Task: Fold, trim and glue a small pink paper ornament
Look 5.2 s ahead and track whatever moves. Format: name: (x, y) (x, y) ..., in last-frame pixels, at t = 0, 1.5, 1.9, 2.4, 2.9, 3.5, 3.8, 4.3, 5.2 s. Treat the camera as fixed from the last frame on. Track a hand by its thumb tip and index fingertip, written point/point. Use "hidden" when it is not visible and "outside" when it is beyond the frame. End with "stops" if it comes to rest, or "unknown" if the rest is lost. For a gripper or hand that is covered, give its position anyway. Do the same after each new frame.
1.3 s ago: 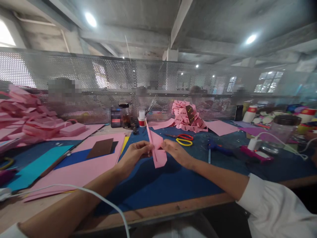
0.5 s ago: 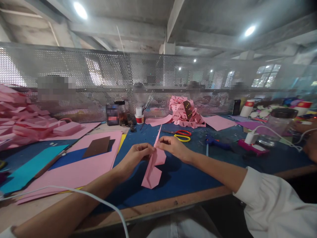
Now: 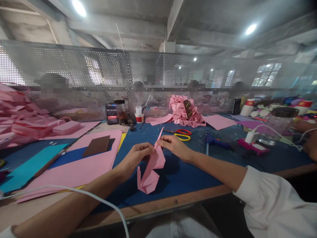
pink paper cutout with thin strips: (154, 167) (156, 164) (156, 168) (158, 165) (158, 163) (155, 162) (155, 162) stops
left hand: (155, 151)/(154, 154) (157, 148)/(156, 154) (156, 149)/(155, 153) (154, 147)/(157, 152) (155, 147)/(156, 151) (159, 153)/(162, 148) (161, 153)/(161, 150) (160, 153)/(159, 155) (163, 155)/(162, 155)
right hand: (157, 141)/(156, 146) (158, 145)/(158, 147) (157, 148)/(156, 149) (159, 149)/(156, 149) (157, 149)/(155, 147) (157, 145)/(159, 146) (158, 143)/(160, 146) stops

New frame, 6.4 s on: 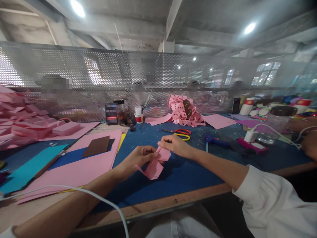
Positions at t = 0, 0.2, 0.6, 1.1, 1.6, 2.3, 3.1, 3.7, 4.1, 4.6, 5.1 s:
pink paper cutout with thin strips: (157, 162) (157, 162) (157, 159) (156, 156) (155, 141) (151, 141) (149, 152) (150, 153) (152, 146) (153, 143) (155, 138)
left hand: (161, 155)/(162, 157) (161, 155)/(162, 158) (161, 153)/(162, 156) (158, 149)/(160, 155) (148, 137)/(153, 140) (148, 138)/(151, 136) (153, 144)/(154, 146) (153, 145)/(154, 148) (151, 140)/(154, 141) (147, 136)/(149, 137) (145, 138)/(147, 138)
right hand: (158, 143)/(164, 150) (159, 143)/(165, 150) (160, 138)/(165, 147) (159, 140)/(162, 146) (164, 143)/(159, 142) (168, 137)/(162, 133) (161, 137)/(160, 141) (160, 140)/(159, 143) (163, 134)/(162, 137) (164, 133)/(164, 135) (167, 130)/(166, 132)

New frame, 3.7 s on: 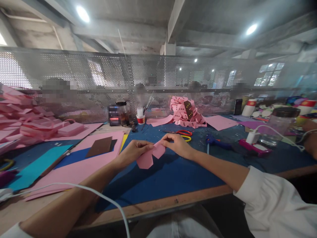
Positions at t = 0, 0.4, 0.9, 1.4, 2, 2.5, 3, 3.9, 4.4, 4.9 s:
pink paper cutout with thin strips: (151, 154) (153, 147) (154, 143) (156, 139) (150, 159) (154, 171) (159, 164) stops
left hand: (154, 146)/(156, 149) (153, 141)/(155, 141) (148, 137)/(150, 138) (147, 138)/(148, 139) (153, 147)/(154, 136) (159, 153)/(159, 144) (157, 148)/(156, 154) (156, 149)/(156, 154) (159, 151)/(158, 158) (160, 156)/(159, 162)
right hand: (161, 141)/(161, 143) (164, 135)/(164, 137) (165, 134)/(165, 136) (168, 131)/(168, 133) (164, 136)/(162, 135) (156, 148)/(156, 147) (162, 143)/(156, 146) (160, 145)/(157, 147) (159, 146)/(161, 148) (160, 147)/(160, 150)

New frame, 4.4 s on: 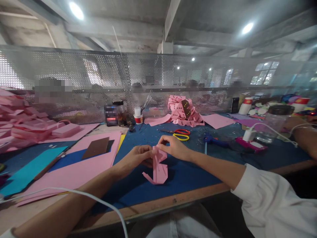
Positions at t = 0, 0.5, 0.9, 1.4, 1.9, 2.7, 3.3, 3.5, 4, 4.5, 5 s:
pink paper cutout with thin strips: (158, 165) (157, 165) (158, 164) (160, 164) (160, 164) (158, 161) (158, 160) (158, 159) (157, 157) (157, 159) (158, 160)
left hand: (157, 151)/(156, 157) (158, 156)/(157, 162) (160, 156)/(159, 162) (162, 159)/(158, 165) (162, 161)/(159, 165) (160, 156)/(158, 163) stops
right hand: (157, 146)/(159, 148) (158, 147)/(158, 150) (157, 145)/(158, 149) (157, 145)/(160, 151) (158, 143)/(164, 149) (158, 142)/(166, 149) (159, 140)/(167, 148) (159, 140)/(168, 148) (160, 138)/(167, 147) (159, 140)/(161, 146) (159, 141)/(162, 147)

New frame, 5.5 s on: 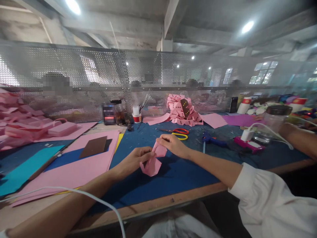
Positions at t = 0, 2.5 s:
pink paper cutout with thin strips: (155, 158) (153, 152)

